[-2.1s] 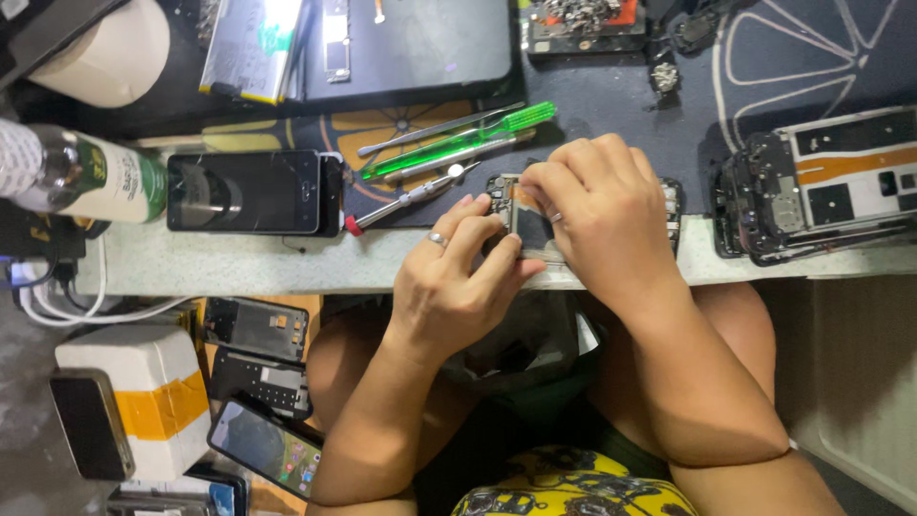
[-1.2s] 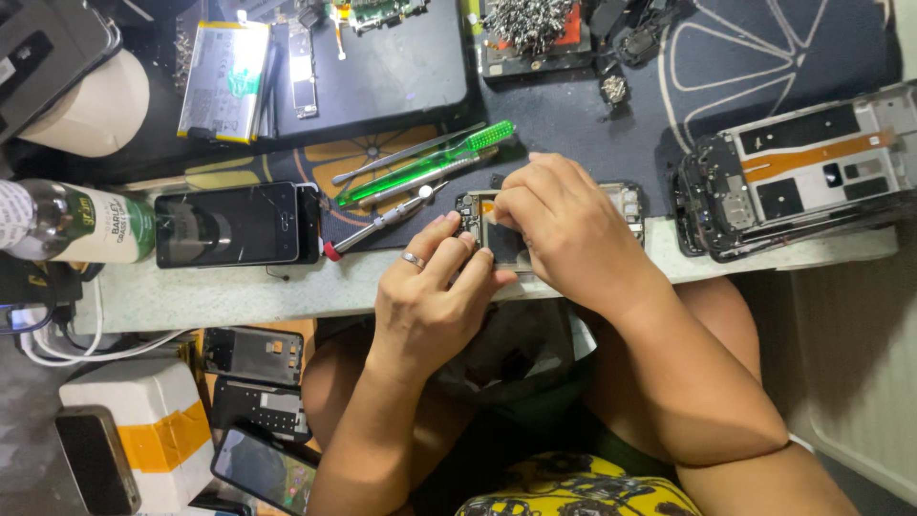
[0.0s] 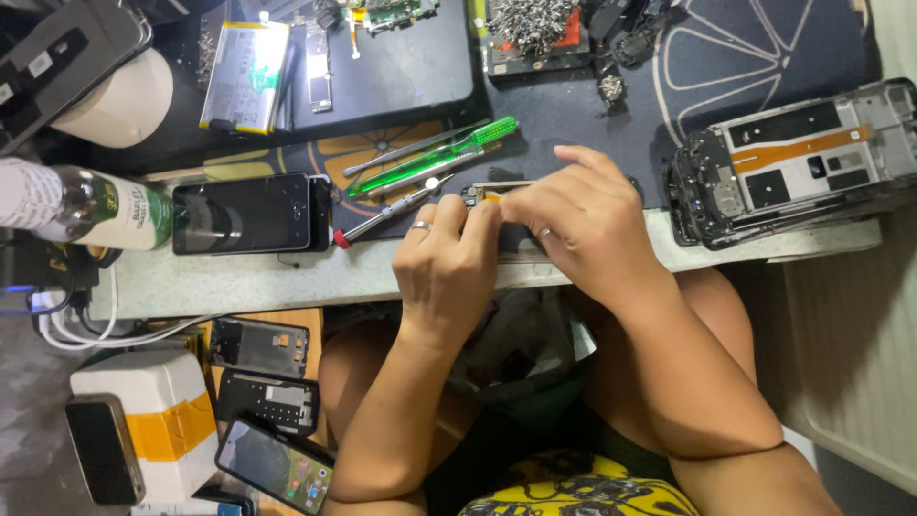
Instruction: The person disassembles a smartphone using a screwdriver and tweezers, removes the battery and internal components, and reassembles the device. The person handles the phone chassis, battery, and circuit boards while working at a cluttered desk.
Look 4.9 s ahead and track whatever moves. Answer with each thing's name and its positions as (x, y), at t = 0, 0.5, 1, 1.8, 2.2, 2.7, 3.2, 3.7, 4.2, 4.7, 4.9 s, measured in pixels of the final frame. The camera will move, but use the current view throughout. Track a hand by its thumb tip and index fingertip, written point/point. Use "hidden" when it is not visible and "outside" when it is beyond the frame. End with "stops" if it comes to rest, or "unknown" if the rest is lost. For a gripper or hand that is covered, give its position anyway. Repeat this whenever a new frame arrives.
left hand: (494, 211)/(489, 212) (486, 213)/(489, 200) (506, 226)/(505, 203) (505, 220)/(502, 213) (500, 220)/(502, 214) (504, 228)/(512, 201) (512, 224)/(504, 214) (498, 257)/(504, 245) (539, 272)/(534, 246) (560, 285)/(552, 252) (555, 283)/(549, 252)
right hand: (517, 216)/(511, 196) (554, 209)/(538, 188) (549, 205)/(545, 196) (550, 206)/(548, 198) (566, 216)/(556, 170) (574, 217)/(560, 204) (560, 221)/(569, 214) (563, 267)/(562, 257) (746, 403)/(730, 373) (633, 380)/(641, 328) (688, 350)/(685, 333)

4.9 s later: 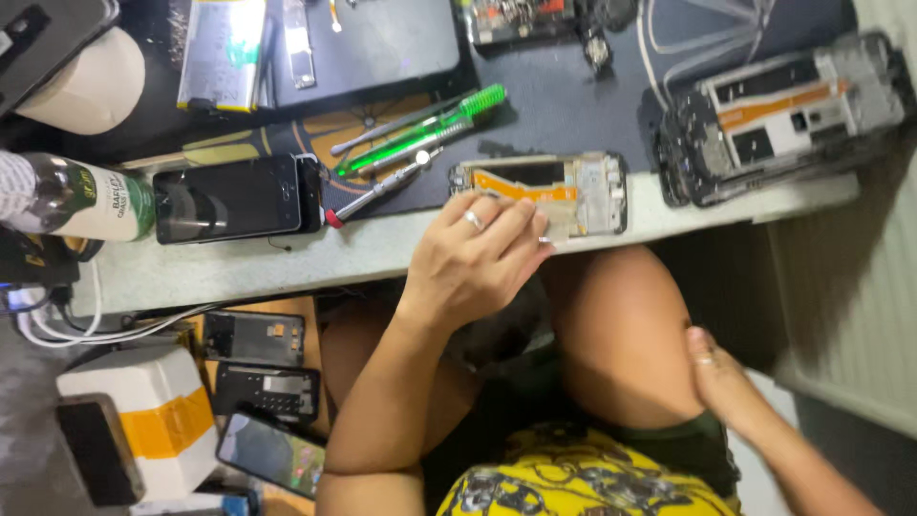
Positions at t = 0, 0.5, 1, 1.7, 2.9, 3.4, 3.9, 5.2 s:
opened smartphone chassis: (540, 196) (533, 189) (533, 191) (530, 191) (527, 192) (525, 192) (528, 194) (509, 198)
left hand: (546, 249)/(538, 216) (516, 246)/(533, 217) (517, 251)/(536, 216) (516, 250)/(532, 218) (513, 247)/(527, 218) (509, 247)/(524, 216) (516, 247)/(525, 220) (450, 182)/(443, 160)
right hand: (680, 313)/(677, 297) (618, 183)/(579, 162) (600, 200)/(569, 175) (599, 193)/(571, 174) (580, 164)/(559, 152) (527, 201)/(515, 171) (515, 187)/(505, 175) (524, 207)/(506, 189)

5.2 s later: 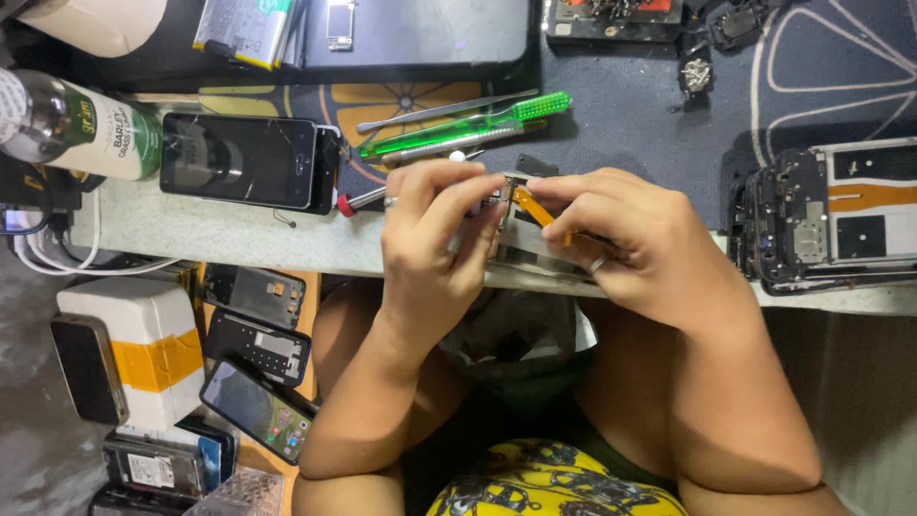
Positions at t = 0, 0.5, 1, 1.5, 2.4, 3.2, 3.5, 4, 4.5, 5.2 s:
opened smartphone chassis: (559, 239) (588, 238) (564, 239) (564, 238) (575, 231) (589, 219) (594, 219) (599, 221) (590, 223) (588, 220)
small circuit board with orange flex cable: (509, 192) (534, 191) (511, 188) (501, 198) (500, 201) (515, 187) stops
silver metal precision knife: (461, 143) (461, 143) (461, 143) (461, 143) (461, 143) (460, 140) (464, 131) (447, 139) (357, 236) (434, 298)
left hand: (497, 205)/(495, 182) (525, 203)/(531, 181) (505, 199)/(502, 193) (500, 254)/(506, 246) (498, 289)/(515, 271) (407, 156)/(416, 149) (398, 141)/(399, 142) (373, 147)/(392, 133) (427, 215)/(403, 203) (484, 255)/(472, 248)
right hand: (573, 249)/(558, 228) (563, 252)/(558, 236) (549, 243)/(555, 231) (551, 242)/(555, 224) (559, 264)/(511, 234) (536, 259)/(527, 222) (540, 261)/(531, 224) (542, 263)/(537, 227) (536, 261)/(527, 224) (535, 259)/(526, 221)

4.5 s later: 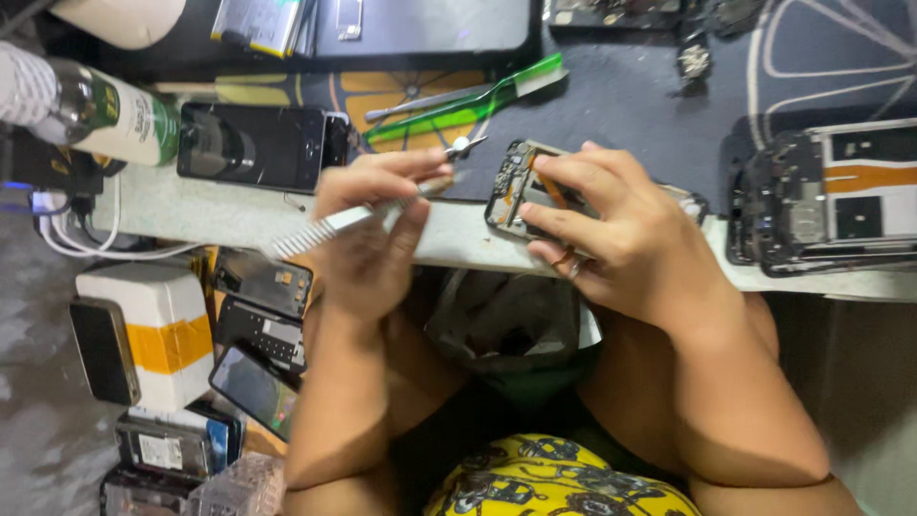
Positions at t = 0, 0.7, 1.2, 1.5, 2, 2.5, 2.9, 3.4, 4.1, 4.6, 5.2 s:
silver metal precision knife: (358, 216) (435, 282) (430, 283) (458, 301) (456, 300) (457, 301) (459, 298) (462, 297) (460, 296) stops
left hand: (428, 197)/(404, 184) (485, 240)/(472, 231) (483, 235)/(471, 225) (492, 255)/(485, 239) (487, 243)/(483, 240) (488, 239)/(483, 239) (489, 241)/(484, 239) (493, 244)/(486, 239) (491, 237)/(483, 237) (490, 231)/(483, 230) (488, 227)/(484, 223)
right hand: (536, 246)/(527, 209) (535, 245)/(526, 205) (538, 247)/(529, 208) (536, 246)/(530, 210) (536, 247)/(530, 209) (560, 217)/(545, 188) (568, 203)/(561, 180) (555, 214)/(561, 179) (552, 218)/(568, 176) (556, 210)/(577, 175) (564, 196)/(590, 163)

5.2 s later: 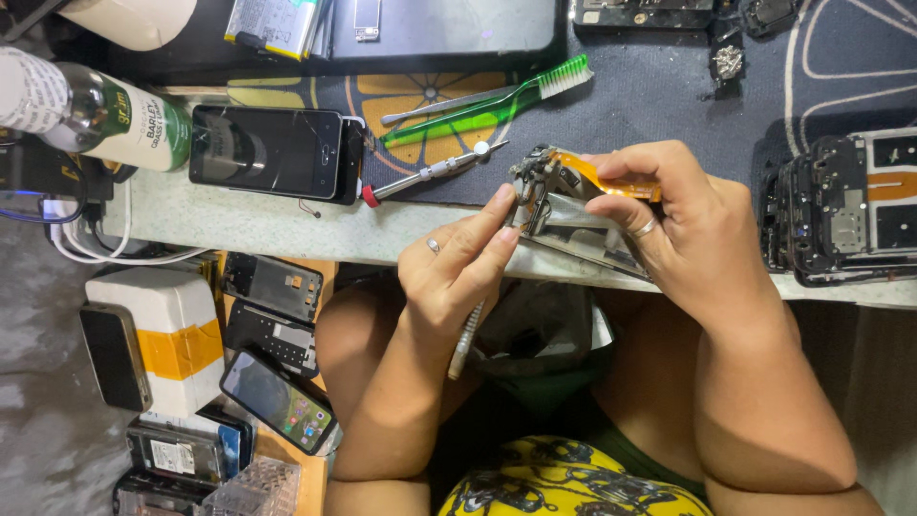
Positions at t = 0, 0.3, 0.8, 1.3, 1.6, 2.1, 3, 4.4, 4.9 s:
opened smartphone chassis: (610, 225) (611, 228) (617, 219) (634, 217) (632, 216) (629, 228) (617, 221) stops
small circuit board with orange flex cable: (532, 175) (534, 175) (544, 172) (565, 165) (566, 166) (562, 166) (581, 162) (596, 177) (582, 172)
silver metal precision knife: (481, 292) (485, 287) (466, 109) (517, 114) (511, 144) stops
green toothbrush: (487, 112) (487, 112) (487, 112) (530, 88) (500, 124) stops
left hand: (509, 229)/(507, 226) (503, 226)/(510, 222) (449, 132)/(457, 83) (484, 130)/(487, 93) (558, 227)/(538, 166) (550, 197)/(547, 174) (561, 181)/(551, 159) (562, 179)/(570, 162) (556, 182)/(556, 163)
right hand: (589, 198)/(617, 164) (588, 199)/(616, 165) (598, 198)/(619, 167) (611, 214)/(627, 168) (609, 210)/(624, 164) (606, 201)/(620, 167) (640, 177)/(651, 124) (619, 183)/(657, 122) (616, 192)/(653, 150)

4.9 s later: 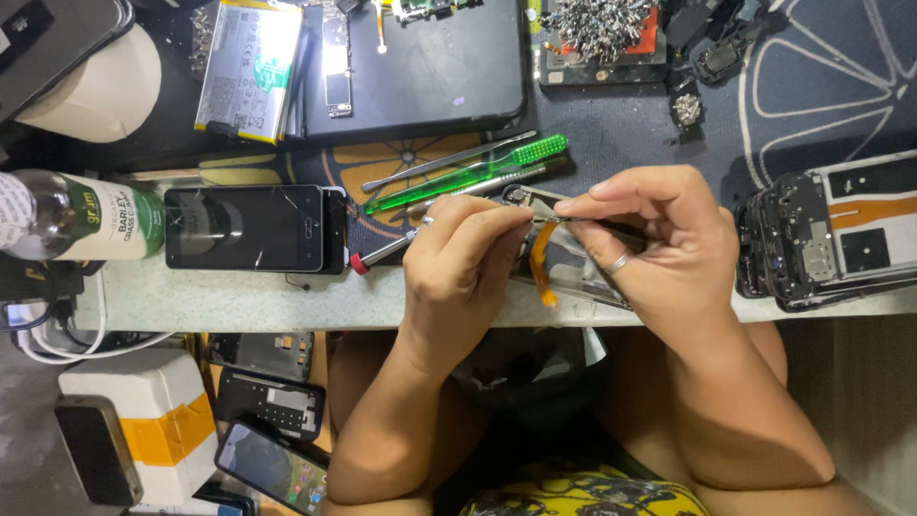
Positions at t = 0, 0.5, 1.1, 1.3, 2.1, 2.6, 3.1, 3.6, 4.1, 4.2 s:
right hand: (580, 227)/(609, 188) (577, 221)/(608, 195) (574, 219)/(603, 188) (577, 212)/(603, 181) (572, 210)/(601, 179) (580, 212)/(607, 168) (586, 214)/(613, 164) (707, 305)/(760, 309) (688, 390)/(726, 386) (684, 383)/(738, 370)

